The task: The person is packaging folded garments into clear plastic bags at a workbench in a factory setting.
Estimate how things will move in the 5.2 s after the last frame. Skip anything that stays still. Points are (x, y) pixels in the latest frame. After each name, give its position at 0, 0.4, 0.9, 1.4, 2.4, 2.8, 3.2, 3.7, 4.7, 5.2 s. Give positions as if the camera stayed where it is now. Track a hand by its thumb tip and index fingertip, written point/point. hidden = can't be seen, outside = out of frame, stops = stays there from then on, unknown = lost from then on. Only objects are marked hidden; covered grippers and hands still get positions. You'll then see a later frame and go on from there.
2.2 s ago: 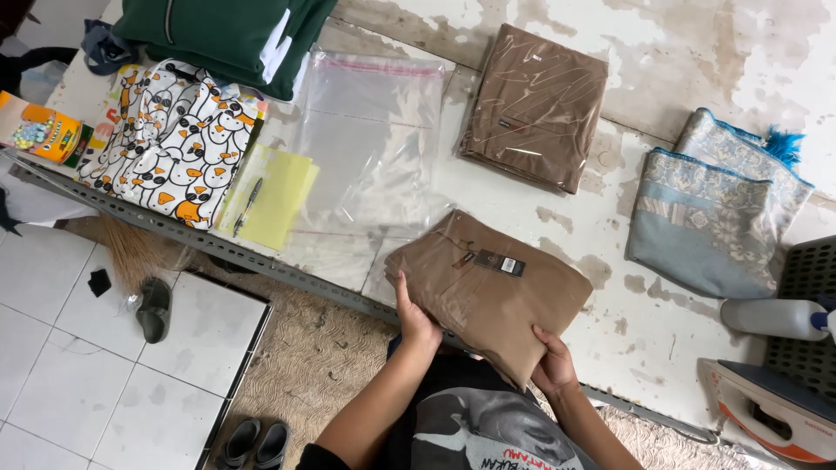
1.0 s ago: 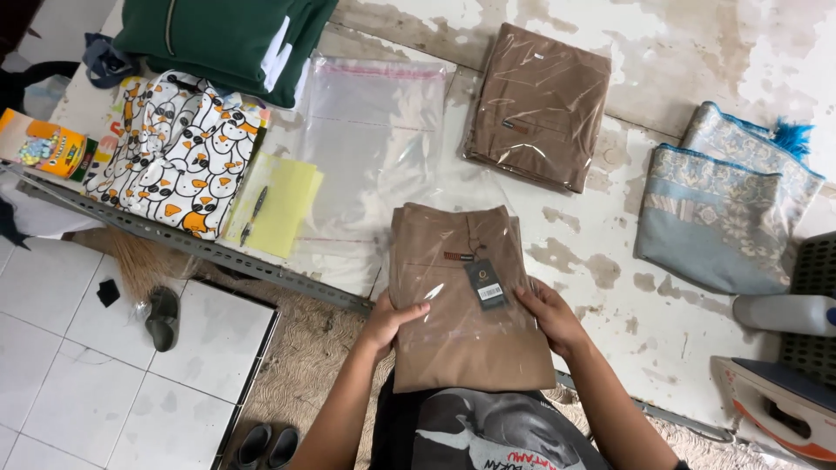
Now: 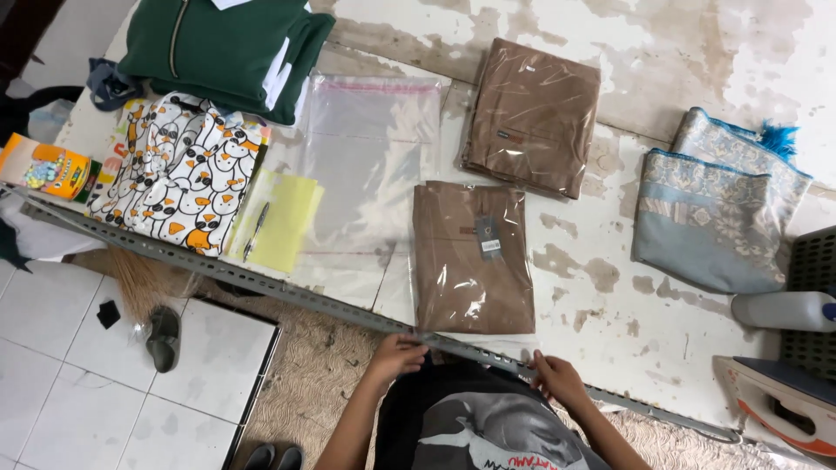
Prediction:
folded brown trousers with hang tag in clear plastic bag: (473, 260) (469, 265) (461, 292) (468, 286) (505, 288) (555, 306) (589, 325) (525, 287) stops
left hand: (427, 347)/(418, 340) (399, 355)/(401, 359) (384, 306)/(374, 291) (417, 282)/(409, 288) (453, 336)/(439, 324) (474, 339)/(470, 331) (492, 339)/(511, 349) (406, 308)/(410, 305) (426, 316)/(419, 318) (452, 294)/(445, 280)
right hand: (535, 351)/(527, 369) (524, 330)/(529, 337) (538, 252)/(538, 256) (537, 237)/(558, 226) (564, 341)/(560, 324) (627, 365)/(642, 320) (672, 286)/(717, 237) (596, 313)/(626, 307) (553, 377)/(556, 349) (536, 362)/(554, 334)

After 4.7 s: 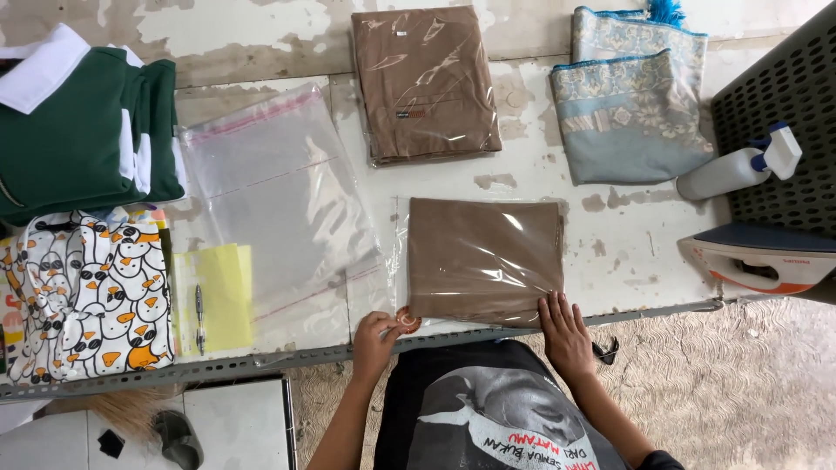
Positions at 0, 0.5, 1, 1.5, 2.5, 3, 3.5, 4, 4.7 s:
folded brown trousers with hang tag in clear plastic bag: (485, 261) (485, 257) (486, 258) (484, 256) (502, 231) (514, 232) (516, 242) (508, 238) (510, 237)
left hand: (406, 324)/(400, 328) (419, 294)/(408, 282) (433, 320)/(414, 297) (430, 312)/(411, 295) (401, 281)/(400, 252) (429, 269)/(426, 238) (442, 295)/(458, 272) (439, 301)/(453, 287) (439, 303)/(429, 292)
right hand: (546, 324)/(539, 298) (526, 318)/(531, 286) (551, 315)/(561, 289) (549, 315)/(564, 284) (490, 315)/(503, 283) (511, 320)/(531, 296) (541, 325)/(543, 314) (546, 317)/(562, 309) (555, 332)/(564, 323)

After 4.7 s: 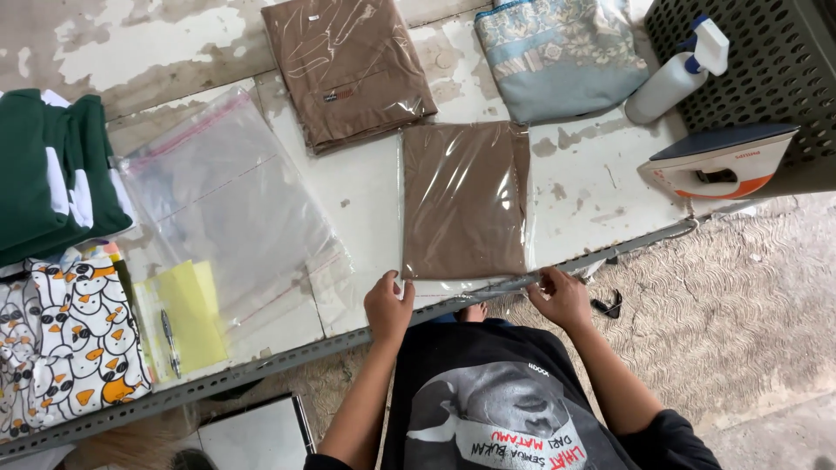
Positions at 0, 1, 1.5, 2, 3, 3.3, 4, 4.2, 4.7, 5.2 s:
left hand: (406, 281)/(396, 273) (423, 298)/(420, 300) (425, 314)/(424, 314) (421, 315)/(423, 311) (424, 317)/(424, 314) (423, 316)/(423, 312) (425, 319)/(423, 313) (424, 318)/(423, 311) (427, 320)/(425, 313) (429, 306)/(431, 308)
right hand: (532, 289)/(540, 278) (544, 282)/(562, 255) (442, 308)/(438, 301) (425, 309)/(423, 305) (431, 312)/(428, 303) (429, 315)/(425, 310) (432, 318)/(428, 309) (431, 318)/(426, 311) (431, 317)/(430, 312) (437, 315)/(435, 309)

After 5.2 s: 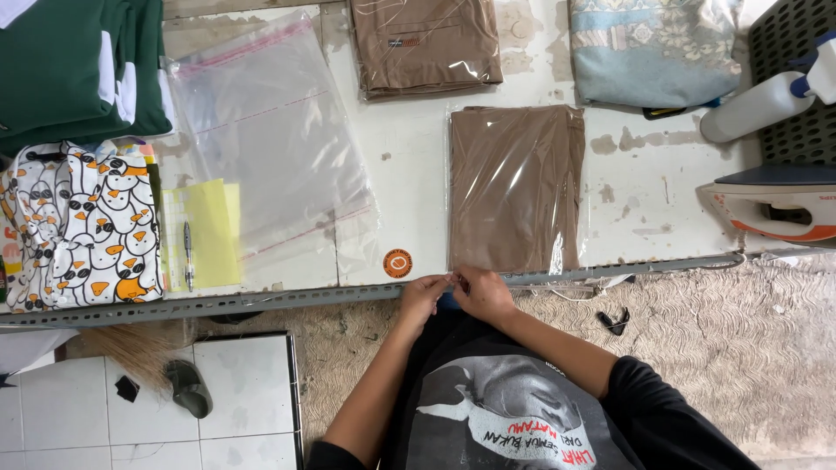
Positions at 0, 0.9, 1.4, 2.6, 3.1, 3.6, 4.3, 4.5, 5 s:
left hand: (449, 277)/(450, 280) (447, 291)/(446, 291) (440, 292)/(449, 290) (449, 284)/(449, 288) (450, 287)/(451, 291) (434, 285)/(435, 290) (433, 271)/(433, 273) (440, 278)/(436, 275) (438, 274)/(430, 266)
right hand: (456, 287)/(455, 281) (453, 291)/(448, 284) (454, 291)/(451, 286) (454, 293)/(456, 288) (485, 309)/(483, 305) (670, 336)/(670, 341) (610, 287)/(608, 297) (579, 278)/(576, 286) (583, 282)/(589, 272)

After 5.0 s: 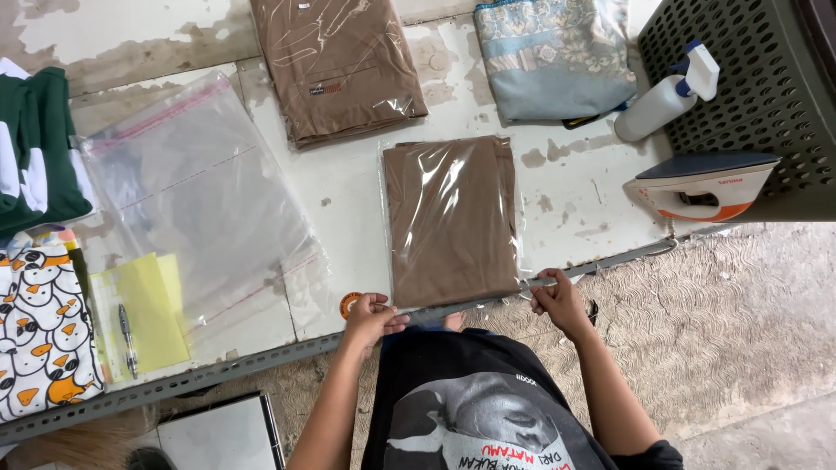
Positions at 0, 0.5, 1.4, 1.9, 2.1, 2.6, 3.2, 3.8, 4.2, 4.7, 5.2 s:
folded brown trousers with hang tag in clear plastic bag: (452, 221) (454, 225) (453, 225) (452, 225) (452, 224) (453, 225) (452, 227) (452, 228) (453, 229) (419, 233) (437, 262)
left hand: (394, 308)/(386, 300) (394, 314)/(384, 307) (404, 321)/(399, 302) (398, 302)/(397, 304) (400, 300)/(397, 300) (400, 300)/(384, 296) (405, 300)/(394, 298) (394, 301)/(392, 300) (384, 298)/(390, 299) (417, 303)/(436, 311) (378, 281)/(350, 254)
right hand: (534, 290)/(538, 278) (536, 291)/(538, 284) (533, 304)/(532, 289) (531, 291)/(533, 290) (529, 288)/(530, 289) (521, 281)/(520, 287) (534, 281)/(531, 290) (520, 286)/(535, 265) (459, 328)/(459, 276) (475, 299)/(467, 273) (492, 249)/(519, 215)

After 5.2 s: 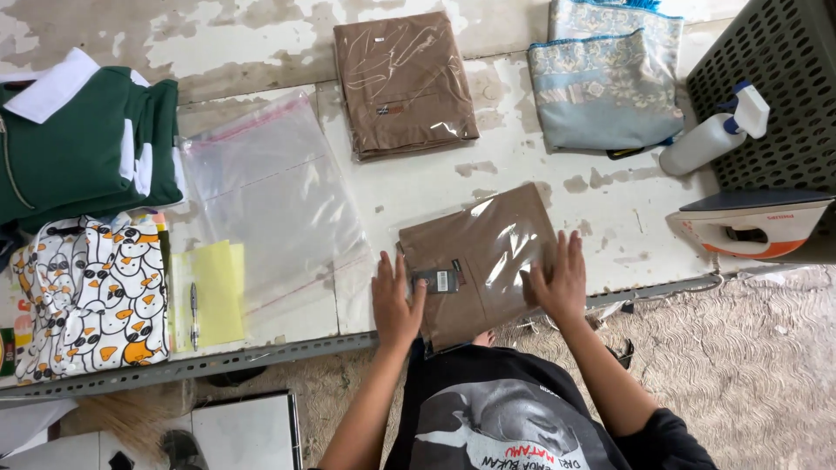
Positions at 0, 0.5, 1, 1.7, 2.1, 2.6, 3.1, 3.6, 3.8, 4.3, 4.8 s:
folded brown trousers with hang tag in clear plastic bag: (479, 266) (480, 256) (474, 248) (476, 245) (479, 243) (483, 263) (462, 175) (412, 68) (413, 68) (407, 73) (412, 76)
left hand: (422, 279)/(399, 252) (453, 290)/(422, 262) (454, 267)/(437, 234) (454, 244)/(440, 210) (459, 291)/(427, 261) (425, 276)/(400, 277) (386, 147)/(360, 101) (375, 191)/(367, 183) (365, 150)/(351, 146) (364, 154)/(361, 158) (330, 150)/(343, 157)
right hand: (532, 262)/(561, 232) (514, 281)/(524, 247) (498, 235)/(504, 199) (488, 231)/(490, 195) (530, 268)/(545, 233) (544, 255)/(582, 229) (515, 234)/(502, 229) (411, 110)/(419, 130) (432, 131)/(440, 151) (470, 122)/(478, 113) (481, 145)/(497, 137)

